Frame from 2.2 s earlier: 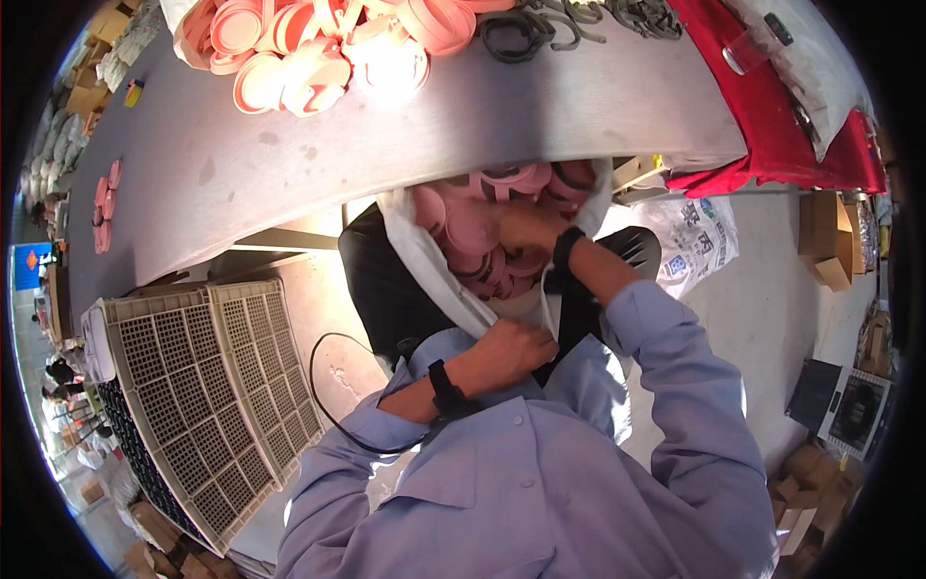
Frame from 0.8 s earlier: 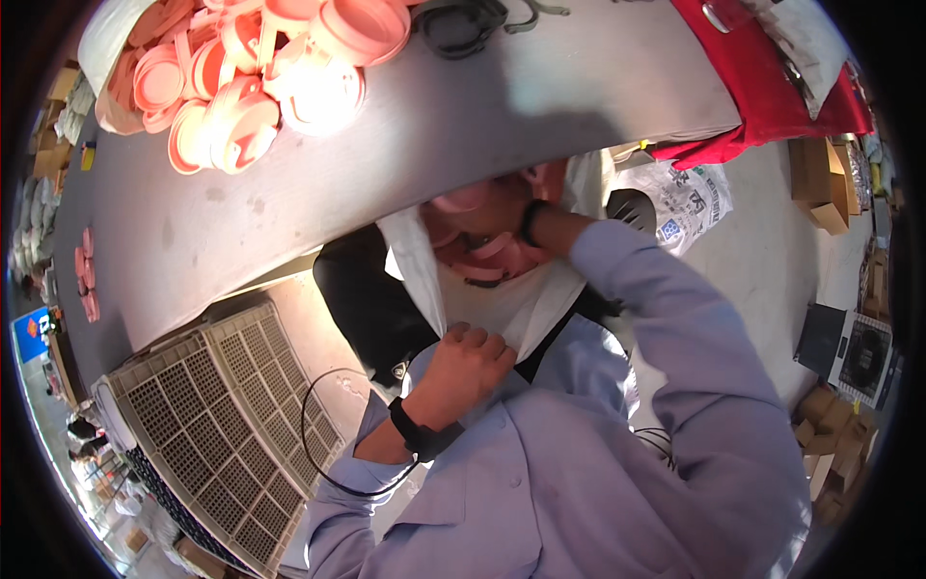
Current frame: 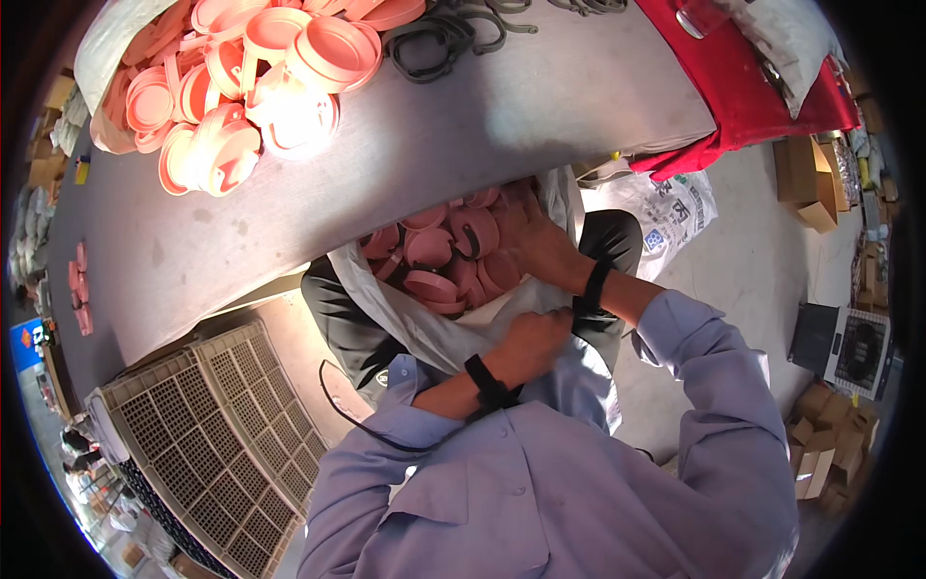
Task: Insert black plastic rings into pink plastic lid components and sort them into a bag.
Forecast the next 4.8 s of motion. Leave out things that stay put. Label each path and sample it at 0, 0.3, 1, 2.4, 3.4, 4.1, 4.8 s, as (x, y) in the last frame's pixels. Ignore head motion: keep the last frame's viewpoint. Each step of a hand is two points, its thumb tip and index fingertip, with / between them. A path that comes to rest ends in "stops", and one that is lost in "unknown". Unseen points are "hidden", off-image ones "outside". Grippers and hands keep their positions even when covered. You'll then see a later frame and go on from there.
white woven sack of assembled lids: (456, 275) (467, 270) (482, 256) stops
pink plastic lid: (297, 119) (297, 119) (297, 119) (301, 123) (299, 137) (415, 244) (414, 258)
black curved plastic ring piece: hidden hidden hidden (471, 61) (482, 128) (429, 218) (419, 222)
left hand: (549, 339)/(554, 315) (572, 340)/(583, 324) (441, 310)/(437, 296) (302, 101)/(262, 73) (315, 148)/(262, 121) (393, 227)/(389, 202) (394, 234)/(389, 226)
right hand: (499, 248)/(491, 215) (484, 180)/(483, 156) (600, 275)/(602, 266) (479, 65)/(477, 45) (476, 127)/(466, 112) (432, 193)/(412, 183) (429, 221)/(415, 212)

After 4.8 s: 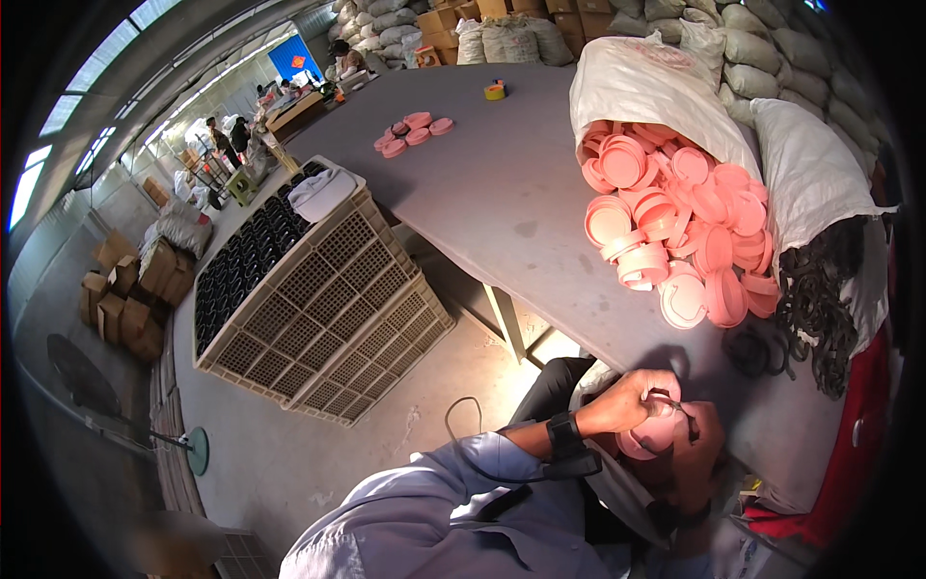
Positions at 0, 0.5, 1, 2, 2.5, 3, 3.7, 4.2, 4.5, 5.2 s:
pink plastic lid: (653, 428) (646, 419) (615, 406) (626, 404) (626, 425) (652, 423) (666, 423) hidden hidden hidden
black curved plastic ring piece: (683, 417) (670, 416) (655, 417) (653, 426) (638, 431) (675, 439) (698, 449) hidden hidden hidden
pink plastic lid: (683, 300) (683, 300) (683, 300) (683, 300) (683, 300) (683, 300) (683, 300) (683, 300) (679, 325) (688, 373)
left hand: (669, 409)/(675, 404) (653, 404)/(661, 399) (637, 387)/(648, 385) (644, 384)/(652, 377) (640, 422)/(660, 408) (657, 449)/(673, 421) (608, 469)/(624, 463) (653, 317)/(677, 281) (672, 322)/(667, 306) (687, 363)/(704, 335)
right hand: (685, 421)/(684, 411) (670, 421)/(668, 413) (661, 411)/(664, 391) (644, 441)/(662, 422) (631, 457)/(655, 426) (660, 472)/(683, 453) (654, 483)/(666, 476) (725, 373)/(733, 361) (750, 378)/(757, 370) (762, 386)/(765, 378)

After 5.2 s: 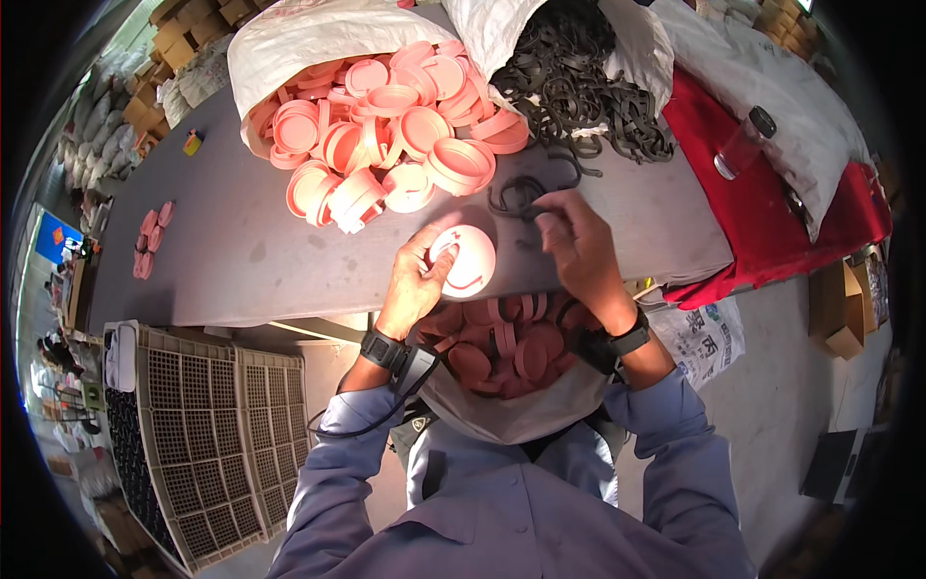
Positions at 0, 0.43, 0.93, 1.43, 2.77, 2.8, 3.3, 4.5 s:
pink plastic lid: (462, 261) (477, 294) (464, 302) (466, 306) hidden hidden hidden hidden
black curved plastic ring piece: (532, 213) (493, 269) (488, 305) (483, 312) hidden hidden hidden hidden
pink plastic lid: hidden hidden hidden hidden (416, 185) (416, 185) (438, 184) (463, 304)
black curved plastic ring piece: hidden hidden hidden hidden hidden hidden (576, 189) (512, 278)
left hand: (455, 252)/(452, 215) (475, 274)/(477, 257) (458, 271)/(468, 257) (453, 284)/(455, 277) (465, 251)/(459, 213) (459, 237)/(459, 196) (447, 181)/(433, 172) (470, 316)/(434, 272)
right hand: (548, 214)/(547, 203) (505, 259)/(494, 253) (498, 316)/(492, 310) (491, 327)/(499, 320) (554, 219)/(546, 193) (553, 218)/(545, 195) (577, 197)/(584, 193) (492, 289)/(487, 271)

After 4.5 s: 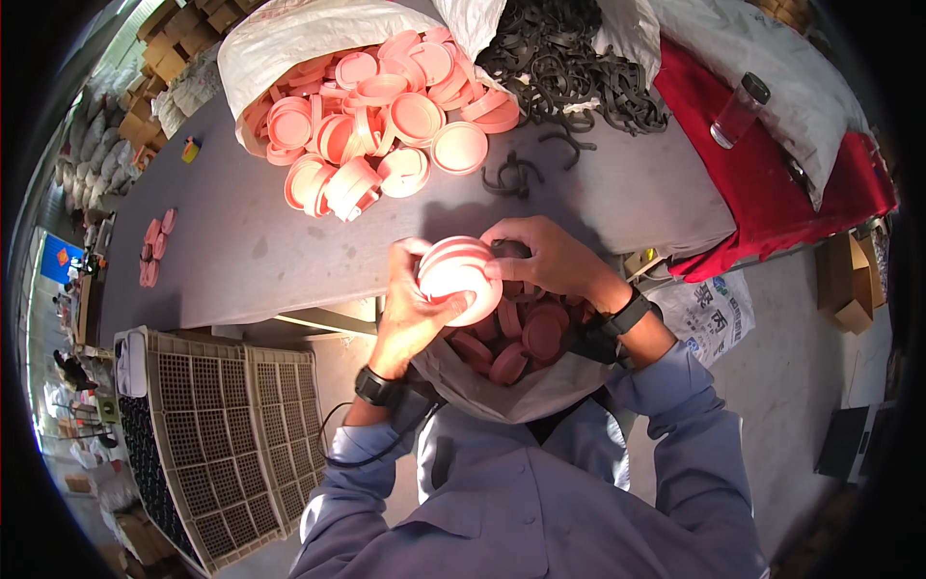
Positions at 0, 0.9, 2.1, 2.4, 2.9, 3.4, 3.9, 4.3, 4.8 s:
pink plastic lid: (462, 281) (479, 288) (464, 280) (461, 279) (460, 287) (462, 294) (467, 300) stops
black curved plastic ring piece: (509, 252) (511, 270) (487, 293) (484, 286) (480, 291) (484, 301) (487, 302) (493, 303) (499, 290)
left hand: (469, 292)/(431, 250) (487, 273)/(483, 246) (464, 258)/(468, 232) (460, 256)/(463, 231) (461, 263)/(461, 241) (462, 276)/(461, 255) (460, 282)/(462, 260) stops
right hand: (489, 264)/(484, 247) (505, 258)/(503, 249) (484, 325)/(495, 313) (486, 314)/(496, 301) (480, 317)/(487, 304) (483, 330)/(490, 311) (491, 342)/(492, 315) (489, 303)/(485, 283) (499, 268)/(491, 263)

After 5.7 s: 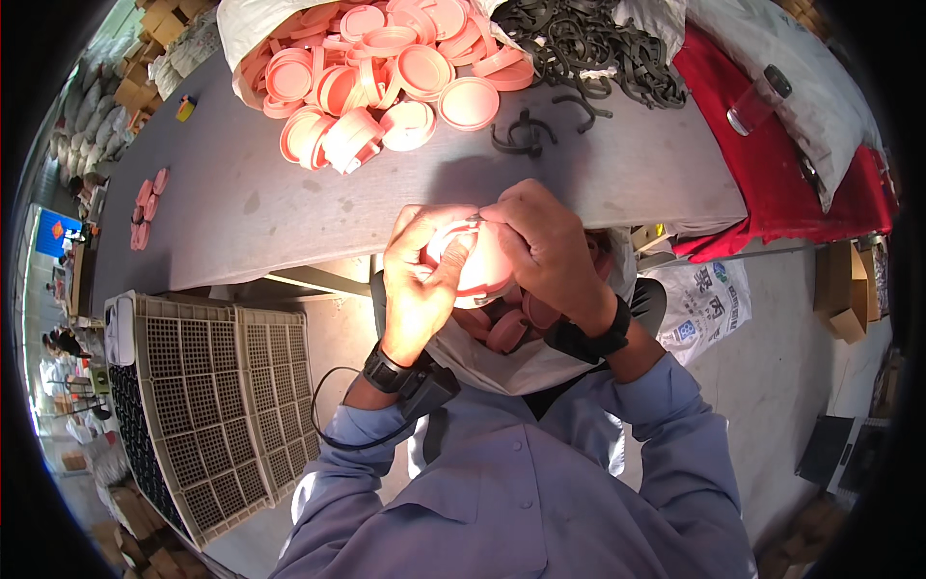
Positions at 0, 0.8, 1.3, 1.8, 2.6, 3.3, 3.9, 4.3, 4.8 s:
pink plastic lid: (473, 262) (455, 252) (463, 277) (501, 264) hidden hidden hidden hidden hidden
black curved plastic ring piece: (495, 239) (500, 250) (451, 277) (503, 247) hidden hidden hidden hidden hidden
pink plastic lid: hidden (436, 246) (452, 294) (478, 292) (469, 289) (463, 280) (467, 280) (457, 267) (455, 261)
black curved plastic ring piece: hidden hidden hidden hidden (535, 124) (561, 143) (495, 280) (477, 273) (479, 273)
left hand: (468, 237)/(468, 213) (455, 240)/(432, 203) (459, 283)/(453, 233) (493, 307)/(470, 239) (451, 288)/(435, 258) (461, 258)/(449, 246) (454, 252)/(455, 229) (453, 242)/(451, 223) (445, 234)/(446, 212)
right hand: (502, 224)/(493, 213) (504, 242)/(493, 210) (463, 316)/(464, 256) (512, 278)/(510, 252) (540, 124)/(536, 102) (578, 169)/(563, 141) (509, 259)/(486, 228) (489, 275)/(484, 230) (484, 299)/(477, 287)

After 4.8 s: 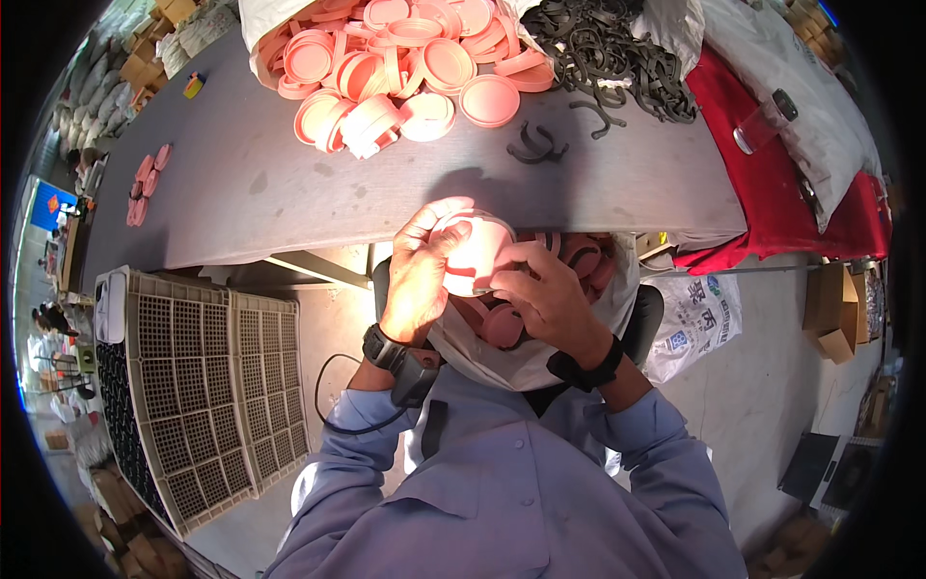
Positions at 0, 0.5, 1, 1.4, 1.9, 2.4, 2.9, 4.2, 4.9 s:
pink plastic lid: (473, 252) (476, 261) (476, 276) (502, 277) hidden hidden hidden hidden hidden
black curved plastic ring piece: (496, 265) (499, 271) (507, 284) (487, 268) hidden hidden hidden hidden hidden
pink plastic lid: (427, 116) (427, 116) (427, 116) (427, 116) (429, 111) (432, 145) (394, 184) (460, 261) (458, 274)
black curved plastic ring piece: hidden hidden hidden hidden (533, 153) (562, 138) (512, 187) (490, 254) (484, 283)
left hand: (464, 224)/(466, 203) (466, 238)/(461, 213) (485, 275)/(473, 239) (487, 272)/(489, 243) (451, 136)/(430, 99) (461, 164)/(433, 106) (413, 190)/(388, 155) (461, 229)/(479, 224) (461, 245)/(479, 243)
right hand: (499, 291)/(494, 278) (501, 287)/(502, 275) (492, 316)/(502, 277) (510, 311)/(494, 277) (528, 173)/(531, 159) (570, 145)/(570, 142) (526, 186)/(518, 174) (498, 252)/(495, 239) (487, 274)/(489, 262)

